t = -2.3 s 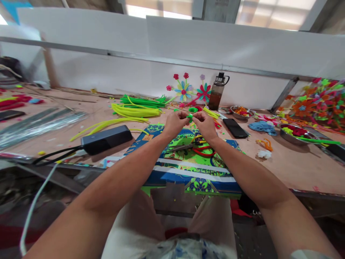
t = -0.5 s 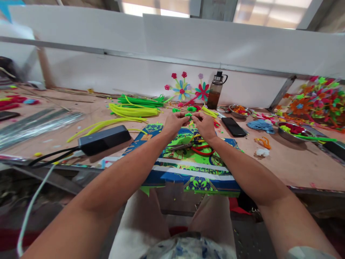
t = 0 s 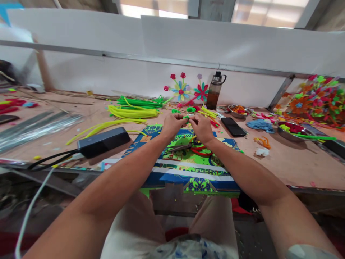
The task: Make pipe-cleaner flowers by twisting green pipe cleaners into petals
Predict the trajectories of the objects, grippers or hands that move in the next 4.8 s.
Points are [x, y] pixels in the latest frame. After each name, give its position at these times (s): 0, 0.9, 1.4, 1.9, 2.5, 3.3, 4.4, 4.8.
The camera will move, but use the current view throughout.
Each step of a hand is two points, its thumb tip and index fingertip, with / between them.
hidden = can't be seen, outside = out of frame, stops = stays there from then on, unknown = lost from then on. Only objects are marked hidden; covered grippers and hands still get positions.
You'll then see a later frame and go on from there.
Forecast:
right hand: [189, 121]/[187, 123] [191, 119]/[191, 121] [190, 121]/[189, 122] [192, 118]/[192, 120] [195, 114]/[193, 118] [189, 117]/[189, 119] [189, 119]/[192, 119] [190, 117]/[192, 117]

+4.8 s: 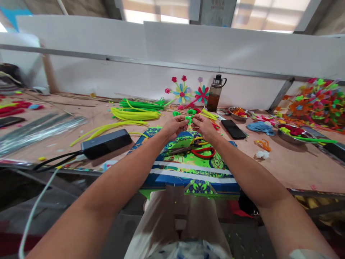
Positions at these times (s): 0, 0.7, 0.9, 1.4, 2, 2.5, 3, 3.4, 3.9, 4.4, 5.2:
small twisted green pipe-cleaner piece: [189, 119] [188, 121] [189, 121] [190, 120] [189, 120] [188, 121] [190, 122] [191, 120] [187, 118] [176, 111] [168, 103]
scissors with red and yellow handles: [192, 147] [192, 147] [192, 147] [192, 147] [192, 147] [192, 147] [192, 147] [192, 147] [192, 147] [192, 148] [196, 140]
left hand: [192, 122]/[188, 121] [190, 124]/[189, 124] [191, 125]/[190, 124] [190, 124]/[190, 123] [190, 125]/[190, 121] [189, 122]/[188, 119] [191, 124]/[188, 122] [193, 122]/[189, 121] [188, 120]/[184, 119] [177, 113]/[174, 111] [169, 106]/[165, 105]
right hand: [191, 119]/[193, 120] [191, 122]/[191, 124] [191, 123]/[192, 125] [192, 123]/[193, 125] [191, 122]/[191, 126] [191, 118]/[192, 122] [189, 120]/[191, 123] [191, 119]/[193, 122] [192, 119]/[192, 122] [200, 150]/[189, 140] [198, 144]/[191, 140]

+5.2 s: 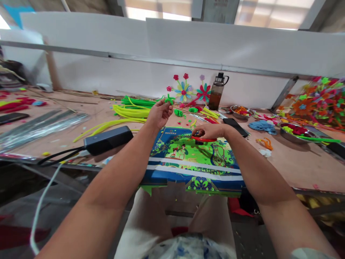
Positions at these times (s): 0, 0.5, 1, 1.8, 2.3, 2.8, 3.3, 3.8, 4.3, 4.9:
small twisted green pipe-cleaner piece: [170, 100] [173, 102] [180, 109] [184, 113] [184, 116] [186, 120] [187, 121] [188, 123] [188, 124] [185, 121]
scissors with red and yellow handles: [197, 138] [195, 117] [193, 119] [194, 122] [193, 123] [195, 126] stops
left hand: [171, 104]/[167, 102] [174, 105]/[171, 105] [183, 111]/[179, 110] [186, 116]/[183, 115] [186, 119]/[183, 117] [186, 122]/[184, 120] [187, 124]/[185, 122] [187, 125]/[186, 123] [186, 126]/[185, 124] [185, 125]/[184, 121]
right hand: [200, 142]/[192, 138] [195, 125]/[191, 117] [190, 124]/[187, 118] [187, 126]/[185, 117] [189, 125]/[187, 125] [189, 128]/[189, 130] [190, 129]/[192, 134] [190, 128]/[191, 132] [190, 127]/[190, 130] [189, 127]/[189, 129]

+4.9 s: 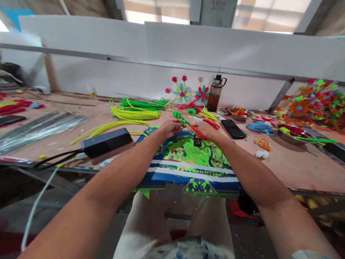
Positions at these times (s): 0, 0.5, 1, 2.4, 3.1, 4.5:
small twisted green pipe-cleaner piece: [183, 122] [178, 118] [177, 115] [189, 124] stops
scissors with red and yellow handles: [193, 128] [192, 132] [183, 144] stops
left hand: [183, 126]/[182, 122] [179, 121]/[177, 119] [181, 116]/[177, 113] [189, 126]/[189, 126] [191, 121]/[190, 123] [192, 124]/[189, 121]
right hand: [188, 129]/[188, 131] [190, 134]/[195, 136] [181, 133]/[181, 134] [191, 126]/[189, 127] [192, 121]/[193, 123] [191, 120]/[191, 122]

